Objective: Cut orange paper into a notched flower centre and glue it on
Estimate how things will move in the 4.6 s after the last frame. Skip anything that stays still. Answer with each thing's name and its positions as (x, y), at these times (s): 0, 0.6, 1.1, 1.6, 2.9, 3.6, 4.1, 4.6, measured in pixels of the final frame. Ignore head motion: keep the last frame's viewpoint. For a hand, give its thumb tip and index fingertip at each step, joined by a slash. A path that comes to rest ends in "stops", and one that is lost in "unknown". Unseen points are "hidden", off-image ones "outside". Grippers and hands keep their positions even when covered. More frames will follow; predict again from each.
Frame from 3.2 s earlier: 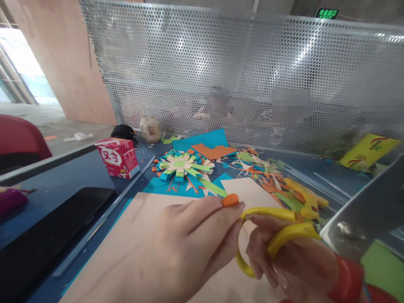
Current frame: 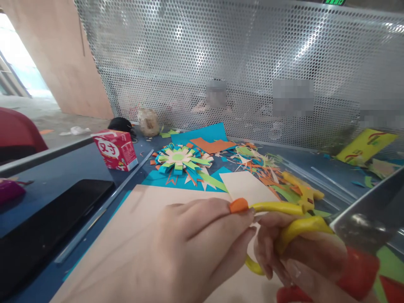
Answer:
scissors with red and yellow handles: (351, 231) (338, 247) hidden hidden (370, 197) (327, 214) (335, 199) (297, 203)
small round orange paper piece: (239, 205) (231, 201) (229, 204) (264, 290) (261, 243) (252, 240) (254, 199) (247, 219)
left hand: (247, 228)/(251, 222) (229, 224)/(228, 228) (240, 225)/(242, 223) outside (243, 245)/(281, 219) (264, 246)/(255, 199) (244, 207)/(238, 194) (244, 216)/(244, 217)
right hand: (280, 255)/(263, 221) (262, 278)/(244, 251) unknown

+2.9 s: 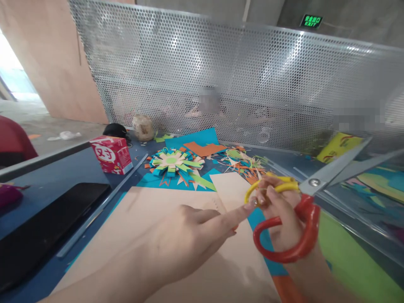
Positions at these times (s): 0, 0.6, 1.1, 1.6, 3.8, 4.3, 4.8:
scissors with red and yellow handles: (311, 187) (282, 202) (287, 190) (265, 196) hidden hidden hidden
small round orange paper piece: (235, 228) (228, 226) (231, 194) (227, 211) (200, 173) stops
left hand: (222, 231)/(249, 207) (236, 229)/(233, 194) (222, 200)/(219, 190) (224, 208)/(225, 210) (203, 176)/(196, 182) stops
right hand: (264, 188)/(264, 183) (231, 217)/(234, 215) (240, 201)/(246, 201) (229, 215)/(232, 208) unknown

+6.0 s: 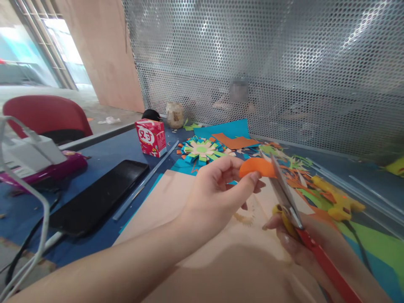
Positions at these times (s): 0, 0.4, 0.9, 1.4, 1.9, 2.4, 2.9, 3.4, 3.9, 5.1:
scissors with red and yellow handles: (297, 222) (297, 223) (296, 222) (294, 221) (289, 223) (289, 224) (290, 226) (290, 224) (290, 224) (295, 219)
small round orange paper piece: (258, 168) (259, 172) (262, 177) (251, 165) (240, 154) (246, 152) (255, 157) (256, 157) (254, 156) (258, 169)
left hand: (259, 173)/(255, 180) (263, 176)/(260, 184) (270, 182)/(265, 194) (259, 164)/(257, 174) (239, 156)/(249, 161) (245, 156)/(240, 142) (250, 163)/(250, 145) (249, 164)/(252, 144) (248, 164)/(246, 145) (260, 174)/(255, 179)
right hand: (271, 236)/(268, 234) (272, 229)/(270, 234) (270, 228)/(269, 234) (268, 228)/(273, 242) (263, 236)/(271, 245) (268, 237)/(269, 242) (266, 237)/(268, 242) (268, 236)/(271, 245) (265, 236)/(272, 246) (265, 229)/(276, 246)

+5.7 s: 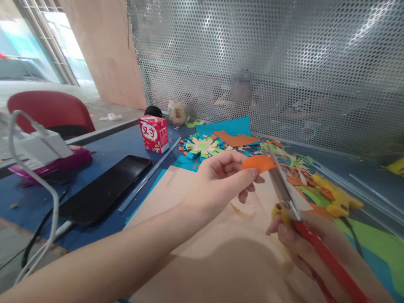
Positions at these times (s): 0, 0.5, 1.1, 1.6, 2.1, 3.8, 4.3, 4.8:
scissors with red and yellow handles: (294, 213) (290, 215) (290, 217) (288, 220) (288, 218) (286, 218) (284, 214) (283, 212)
small round orange paper piece: (259, 164) (247, 153) (242, 147) (252, 156) (257, 149) (257, 151) (248, 155) (248, 159)
left hand: (263, 168)/(258, 172) (254, 155)/(252, 160) (245, 145)/(236, 140) (250, 150)/(249, 141) (249, 154)/(245, 133) (252, 154)/(245, 151) (259, 156)/(245, 154) (263, 161)/(246, 161)
right hand: (270, 220)/(274, 237) (270, 223)/(281, 247) (269, 224)/(275, 243) (264, 231)/(278, 249) (264, 228)/(271, 242) (264, 226)/(272, 243) (269, 220)/(271, 237) (276, 235)/(276, 240)

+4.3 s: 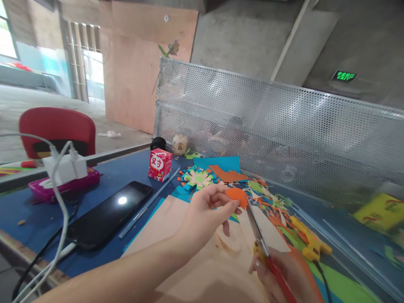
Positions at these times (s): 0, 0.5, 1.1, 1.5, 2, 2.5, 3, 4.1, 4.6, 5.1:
left hand: (243, 199)/(235, 196) (246, 203)/(236, 201) (249, 205)/(238, 208) (243, 198)/(231, 194) (237, 192)/(227, 189) (234, 191)/(232, 194) (235, 191)/(234, 195) (241, 197)/(233, 202) (243, 203)/(238, 205) (244, 205)/(240, 207)
right hand: (252, 253)/(255, 275) (255, 265)/(258, 276) (247, 252)/(256, 274) (248, 250)/(254, 272) (244, 255)/(256, 278) (241, 264)/(259, 285) (244, 260)/(261, 284) (245, 254)/(256, 275) (257, 256)/(260, 279) (256, 255)/(254, 279)

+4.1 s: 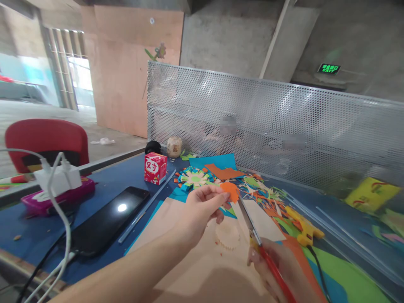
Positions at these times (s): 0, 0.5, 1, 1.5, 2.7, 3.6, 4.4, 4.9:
small round orange paper piece: (230, 192) (232, 197) (232, 197) (236, 199) (229, 191) (229, 195) (235, 188) (235, 189)
left hand: (233, 192)/(226, 198) (235, 198)/(231, 200) (236, 199)/(233, 202) (240, 203)/(236, 211) (230, 189)/(224, 183) (241, 200)/(235, 203) (232, 191)/(229, 195) (231, 191)/(229, 194)
right hand: (241, 246)/(253, 265) (250, 245)/(256, 267) (250, 245)/(251, 268) (250, 244)/(252, 267) (246, 248)/(255, 269) (247, 247)/(256, 268) (248, 248)/(254, 270) (245, 250)/(259, 274)

